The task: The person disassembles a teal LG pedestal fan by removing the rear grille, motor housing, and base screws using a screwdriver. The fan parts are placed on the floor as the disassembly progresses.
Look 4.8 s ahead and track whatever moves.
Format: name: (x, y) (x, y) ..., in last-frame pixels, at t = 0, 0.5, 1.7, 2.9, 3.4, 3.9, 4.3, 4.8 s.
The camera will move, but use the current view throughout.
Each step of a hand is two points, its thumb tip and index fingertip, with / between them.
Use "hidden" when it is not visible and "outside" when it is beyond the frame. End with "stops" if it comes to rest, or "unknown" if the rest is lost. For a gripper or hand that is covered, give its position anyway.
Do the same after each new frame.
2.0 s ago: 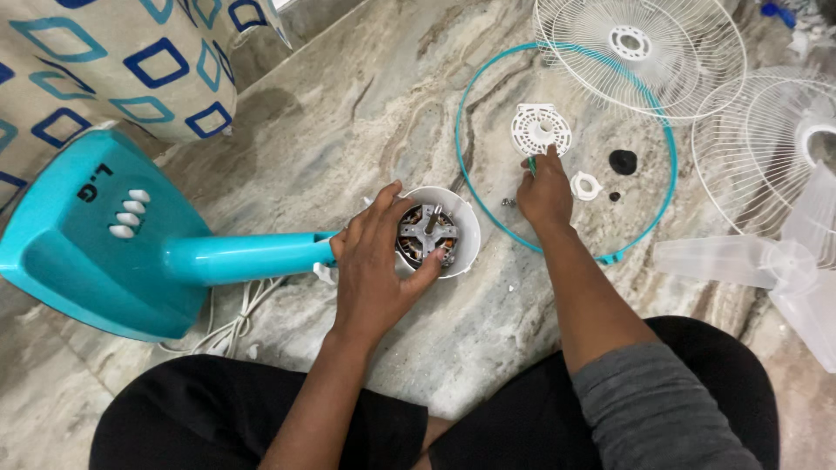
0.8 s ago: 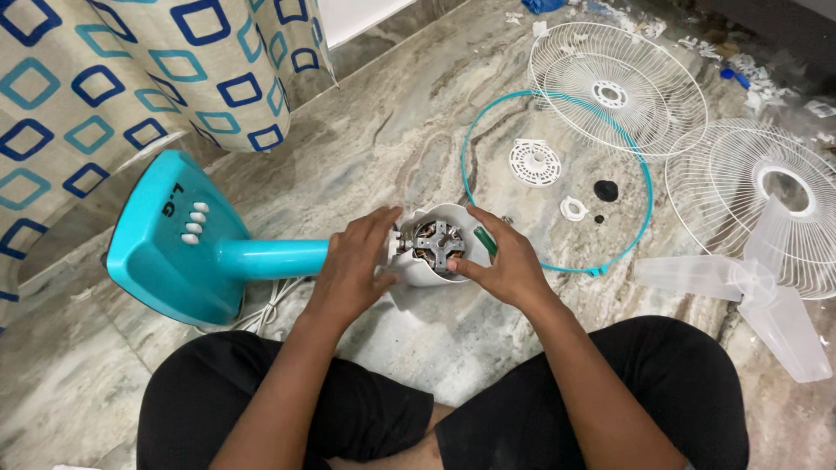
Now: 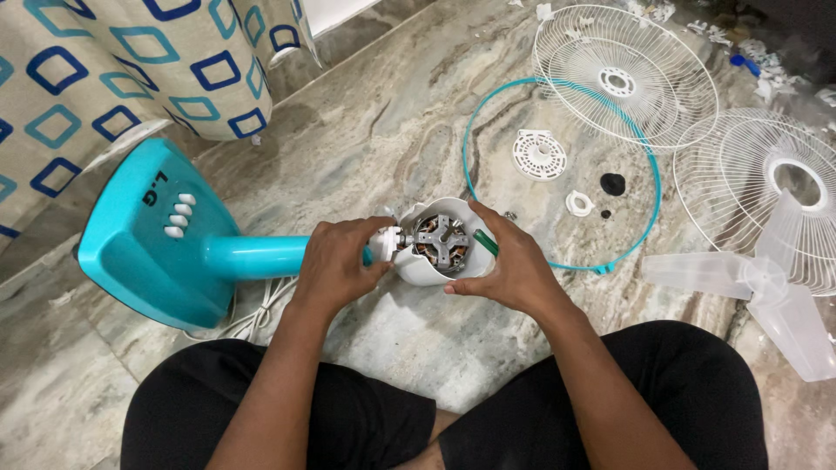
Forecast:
teal fan body with motor: (219, 257) (219, 261) (212, 270) (212, 276) (208, 269) (202, 270) (195, 275) (187, 273)
white plastic motor housing: (440, 244) (444, 245) (445, 242) (448, 253) (446, 241) (443, 234) (434, 228) (424, 228)
green screwdriver: (486, 243) (485, 242) (489, 242) (500, 251) (503, 240) (506, 235) (500, 240) (485, 248)
left hand: (391, 271)/(394, 224) (395, 272)/(395, 226) (391, 274)/(386, 227) (397, 274)/(393, 235) (398, 265)/(391, 225) (390, 257)/(382, 219) (380, 248)/(368, 210) (374, 249)/(352, 206)
right hand: (449, 296)/(474, 202) (452, 298)/(470, 202) (449, 301)/(475, 201) (470, 306)/(481, 236) (463, 294)/(477, 211) (461, 285)/(478, 205) (458, 283)/(481, 214) (442, 288)/(457, 204)

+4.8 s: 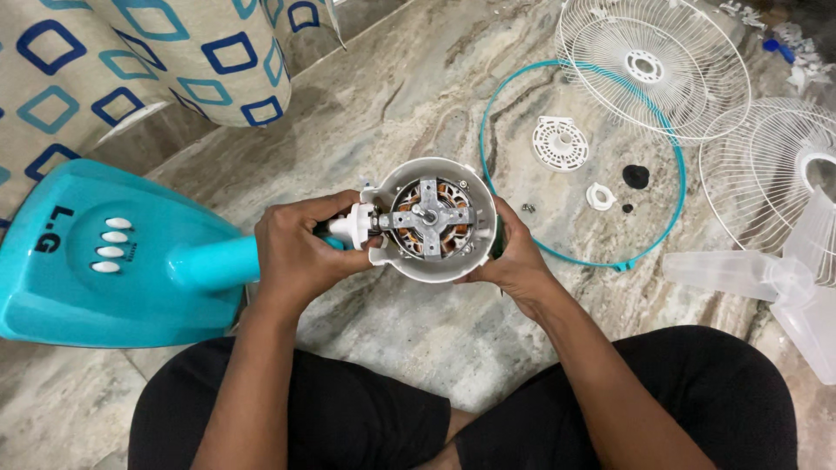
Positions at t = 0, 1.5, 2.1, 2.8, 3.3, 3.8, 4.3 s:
teal fan body with motor: (184, 266) (172, 273) (168, 274) (170, 275) (175, 272) (180, 273) (182, 270)
left hand: (382, 242)/(359, 196) (370, 242)/(353, 198) (360, 234)/(347, 194) (360, 241)/(347, 199) (360, 245)/(350, 203) (372, 246)/(358, 206) (369, 241)/(362, 207)
right hand: (453, 283)/(470, 193) (451, 289)/(468, 199) (450, 284)/(465, 208) (432, 289)/(466, 209) (452, 291)/(470, 214) (442, 290)/(472, 183) (440, 291)/(458, 208)

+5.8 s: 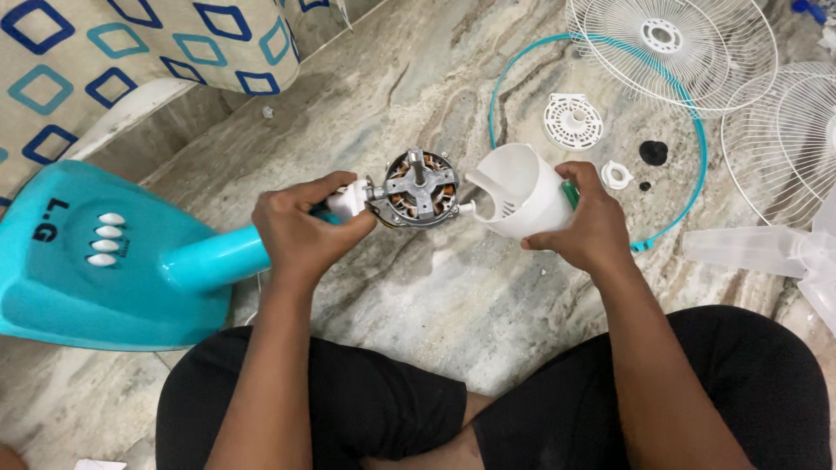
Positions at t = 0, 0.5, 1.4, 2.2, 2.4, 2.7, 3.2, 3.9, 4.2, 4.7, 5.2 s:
teal fan body with motor: (179, 268) (197, 263) (209, 267) (213, 260) stops
white plastic motor housing: (520, 192) (548, 179) (541, 176) (540, 163) (550, 166) (564, 150) (583, 127) (656, 171) (626, 176) (671, 156) (666, 161)
green screwdriver: (571, 195) (607, 186) (600, 183) (608, 177) (608, 182) (657, 164) (674, 166) (733, 150) (684, 152) (727, 141) (696, 111)
left hand: (364, 204)/(348, 176) (391, 217)/(382, 188) (405, 239)/(402, 211) (457, 223)/(428, 157) (538, 224)/(536, 157) (516, 144)/(514, 137) (504, 124)/(509, 130) (602, 143)/(579, 138) (597, 149)/(574, 145) (591, 154)/(570, 151) (598, 148)/(583, 119)
right hand: (524, 248)/(563, 175) (541, 231)/(593, 165) (533, 227)/(584, 160) (535, 225)/(584, 141) (540, 229)/(582, 143) (579, 169)/(653, 109) (618, 150)/(651, 121) (666, 191)/(685, 143) (643, 198)/(650, 144) (695, 180)/(711, 107) (653, 118)/(666, 104)

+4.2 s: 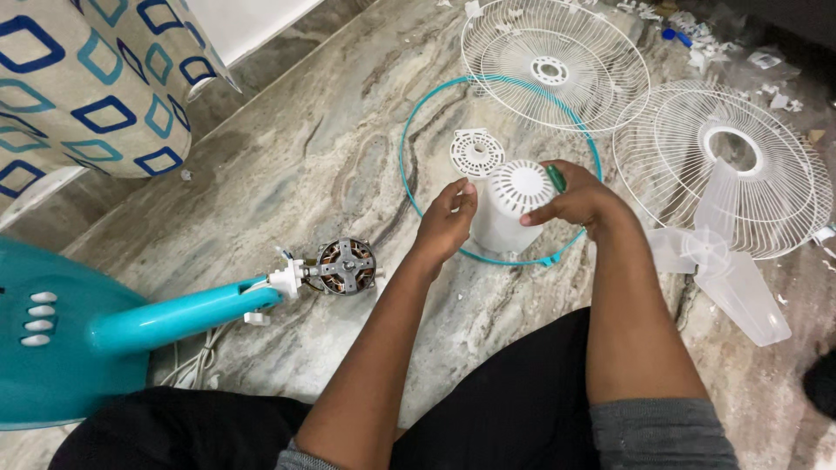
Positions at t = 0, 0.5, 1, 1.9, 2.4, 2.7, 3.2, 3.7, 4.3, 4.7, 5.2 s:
teal fan body with motor: (107, 333) (107, 333) (107, 333) (103, 330) (106, 336) (107, 340) (107, 338) (106, 336) (113, 340) (113, 338) (120, 315)
white plastic motor housing: (512, 206) (552, 184) (530, 195) stops
green screwdriver: (556, 180) (595, 166) (545, 148) (400, 246) (392, 242) (390, 234) (396, 233) (388, 237) (394, 250) (382, 266) hidden
left hand: (473, 187)/(464, 183) (471, 192)/(462, 188) (468, 187)/(456, 161) (316, 289)/(306, 245) (315, 313)/(292, 222) (309, 310)/(287, 220) (298, 316)/(281, 219) (297, 315)/(284, 230) (269, 322)/(265, 284) (272, 316)/(270, 281) (278, 312)/(276, 280)
right hand: (527, 225)/(532, 174) (575, 202)/(578, 137) (510, 157)/(522, 143) (391, 242)/(400, 238) (382, 236)/(399, 230) (378, 229)/(400, 227) (381, 221)/(407, 228) (376, 224)/(400, 231) (389, 218)/(399, 237) (360, 311)/(357, 245) (354, 314)/(345, 248)

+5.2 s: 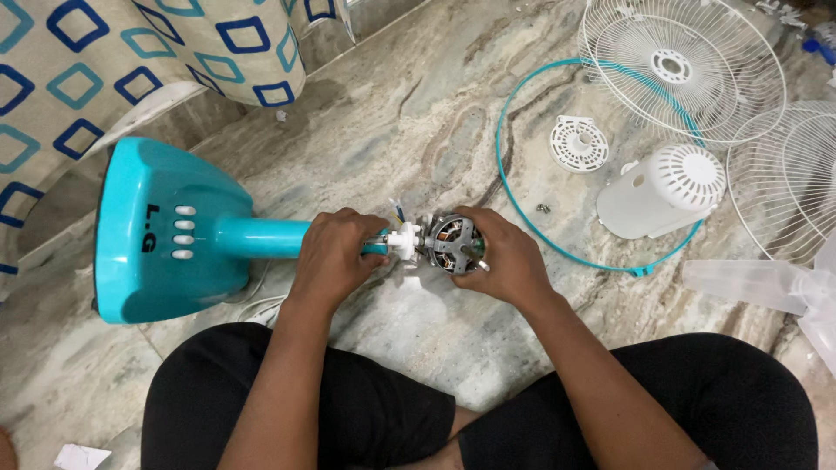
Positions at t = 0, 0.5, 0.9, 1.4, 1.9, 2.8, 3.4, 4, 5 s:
teal fan body with motor: (226, 238) (237, 235) (238, 229) (236, 224) (235, 228) (243, 233) (249, 232) (256, 232) (261, 239)
green screwdriver: hidden hidden hidden hidden hidden hidden (532, 222) (446, 320) (471, 269)
left hand: (385, 264)/(388, 232) (392, 261)/(393, 228) (387, 270)/(392, 217) (366, 280)/(373, 206) (372, 276)/(372, 223) (383, 278)/(386, 224) (361, 264)/(374, 228) (369, 269)/(383, 227) (381, 259)/(387, 214)
right hand: (456, 280)/(459, 213) (460, 281)/(463, 214) (457, 278)/(471, 207) (454, 279)/(469, 209) (450, 279)/(459, 213) (471, 279)/(467, 212) (476, 212)/(489, 192) (421, 343)/(445, 327) (449, 284)/(468, 281)

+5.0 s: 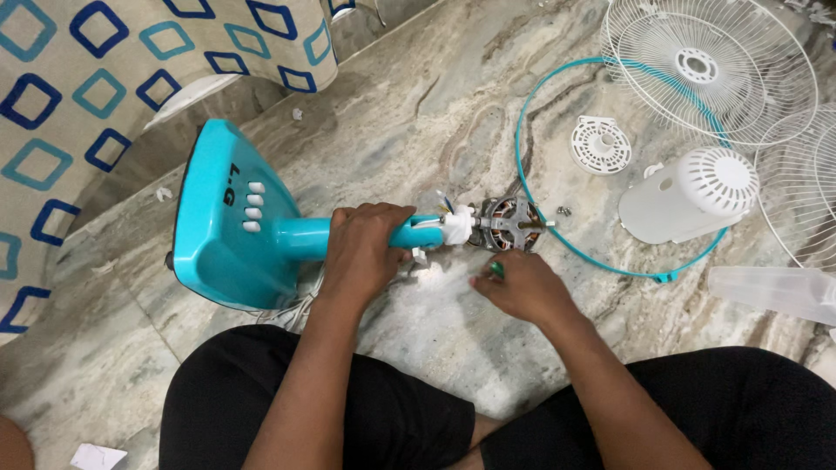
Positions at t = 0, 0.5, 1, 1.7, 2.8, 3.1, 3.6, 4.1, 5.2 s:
green screwdriver: (495, 270) (442, 304) (429, 300) (445, 279) (453, 271) (434, 296) (436, 291) (443, 285) (437, 299)
left hand: (408, 259)/(414, 213) (403, 258)/(414, 211) (398, 250)/(415, 212) (402, 249)/(415, 211) (388, 255)/(414, 215) (411, 281)/(414, 212) (396, 255)/(418, 209) (406, 266)/(413, 215) (390, 254)/(415, 216)
right hand: (474, 285)/(492, 281) (428, 251)/(401, 281) (427, 241)/(405, 260) (410, 254)/(410, 263) (413, 248)/(430, 253) (445, 245)/(416, 264) (419, 248)/(421, 263) (413, 258)/(407, 261) (447, 249)/(421, 270)

